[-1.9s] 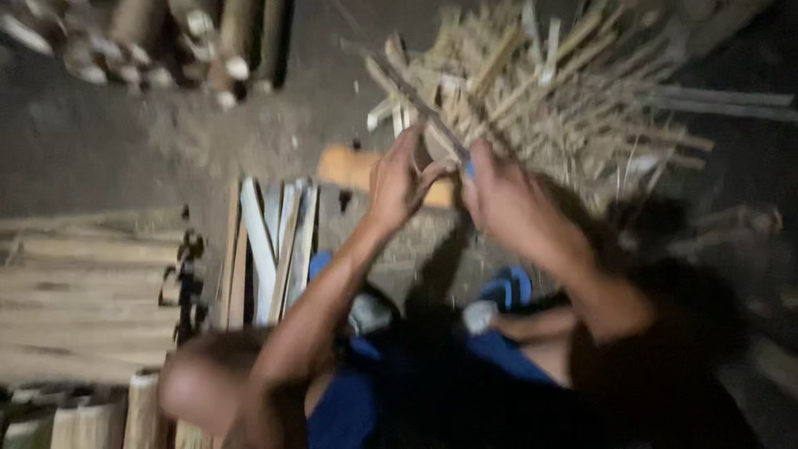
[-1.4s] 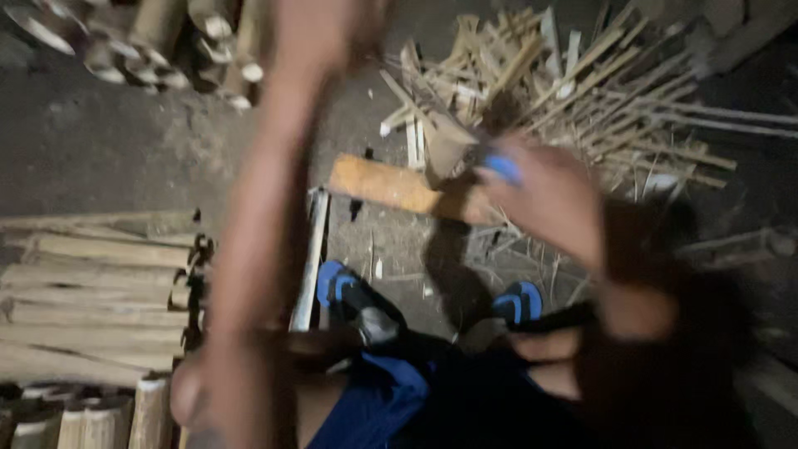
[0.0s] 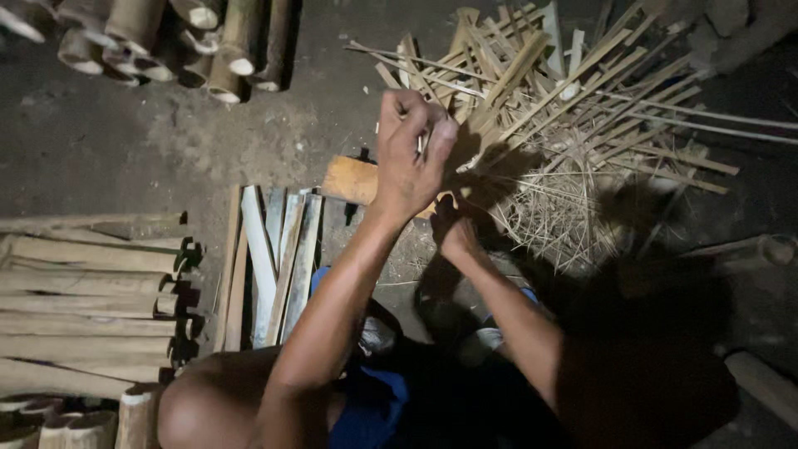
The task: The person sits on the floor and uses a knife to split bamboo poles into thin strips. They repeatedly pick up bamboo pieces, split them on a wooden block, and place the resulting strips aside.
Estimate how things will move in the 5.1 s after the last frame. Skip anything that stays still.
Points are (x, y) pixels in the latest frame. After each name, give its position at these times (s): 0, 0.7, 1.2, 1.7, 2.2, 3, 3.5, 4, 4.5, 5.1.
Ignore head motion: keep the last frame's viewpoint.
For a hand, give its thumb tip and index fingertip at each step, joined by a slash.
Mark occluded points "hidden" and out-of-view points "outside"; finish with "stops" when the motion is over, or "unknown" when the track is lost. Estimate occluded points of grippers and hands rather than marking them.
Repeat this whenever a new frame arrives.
blue-handled knife: hidden (450, 168) (432, 173) (426, 176) (479, 98) (437, 188) (440, 189) (499, 204) (462, 204) (414, 194)
wide bamboo slat: (430, 147) hidden hidden (381, 143) (369, 83) (389, 90) (404, 112) (392, 152) (400, 182) (397, 176)
thin bamboo strip: hidden (458, 96) (484, 78) (542, 138) (519, 85) (540, 108) (547, 83) (577, 114) (568, 121) (568, 121)
left hand: (443, 135)/(435, 128) (421, 91)/(395, 53) (402, 79)/(377, 38) (344, 97)/(307, 62) (383, 80)/(351, 38) (390, 83)/(377, 44) (386, 81)/(370, 38) (347, 114)/(329, 84) (376, 145)/(370, 142) (380, 151)/(371, 149)
right hand: (433, 216)/(444, 204) (454, 202)/(469, 175) (435, 195)/(441, 180) (429, 213)/(428, 206) (453, 164)/(462, 153) (442, 222)/(447, 218) (441, 214)/(447, 205) (483, 254)/(498, 242) (454, 236)/(471, 223) (444, 245)/(444, 233)

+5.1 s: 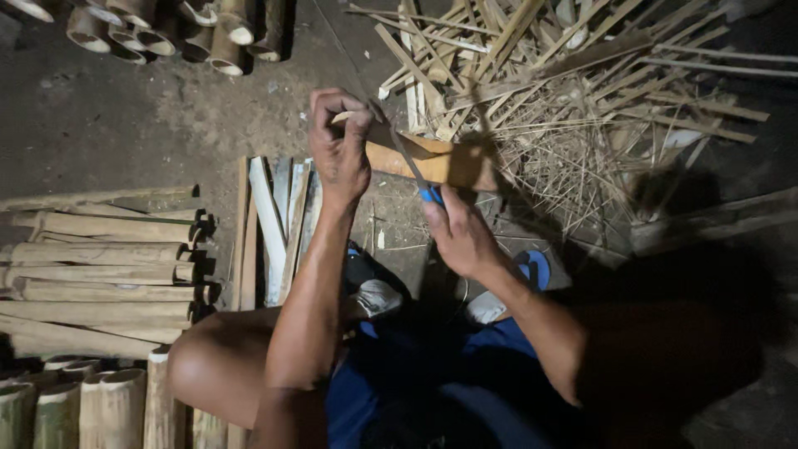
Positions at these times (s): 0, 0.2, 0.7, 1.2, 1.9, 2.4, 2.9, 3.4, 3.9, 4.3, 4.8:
blue-handled knife: (409, 162) (444, 181) (405, 163) (443, 177) (409, 159) (406, 147) (436, 171) (450, 187) (453, 199) (448, 199) (439, 185)
wide bamboo slat: (384, 137) (381, 139) (388, 140) (374, 135) (372, 121) (380, 117) (375, 116) (359, 117) (360, 84) (361, 127) (361, 157)
left hand: (366, 111)/(358, 111) (354, 110)/(352, 111) (358, 103)/(358, 102) (325, 98)/(325, 78) (354, 100)/(344, 93) (361, 86)/(350, 89) (340, 77)/(335, 77) (380, 116)/(359, 101) (379, 118)/(360, 108) (352, 104)/(355, 98) (281, 123)/(312, 125)
right hand: (438, 212)/(440, 201) (446, 209)/(445, 206) (417, 193)/(434, 177) (451, 211)/(455, 213) (427, 204)/(434, 194) (422, 193)/(427, 187) (436, 189)/(441, 193) (455, 211)/(455, 229) (460, 225)/(457, 242) (454, 221)/(455, 231) (442, 210)/(452, 215)

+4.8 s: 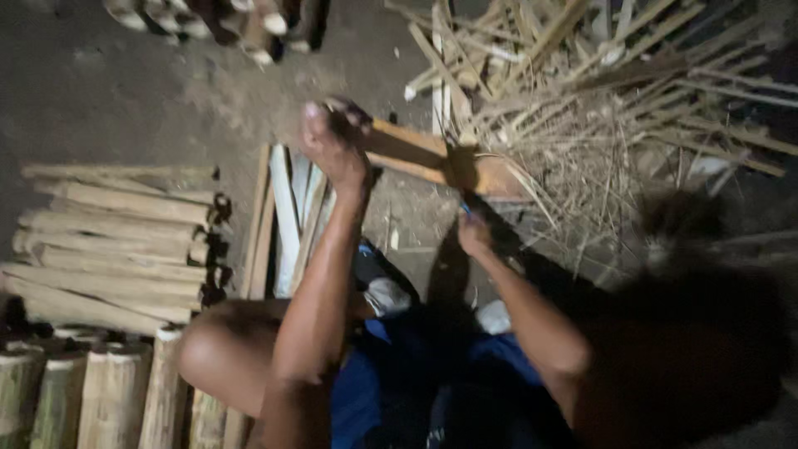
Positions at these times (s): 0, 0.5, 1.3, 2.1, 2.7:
blue-handled knife: (455, 181) (456, 177) (448, 162) (410, 174) (285, 197)
wide bamboo slat: (387, 145) (388, 135) (391, 113) (267, 95) (163, 199)
left hand: (310, 105)/(340, 109) (325, 81)/(354, 91) (370, 71)/(348, 60) (317, 135)/(301, 131) (229, 210)/(210, 224)
right hand: (456, 206)/(465, 211) (460, 210)/(466, 215) (459, 199)/(466, 199) (426, 205)/(429, 220) (329, 221)/(341, 229)

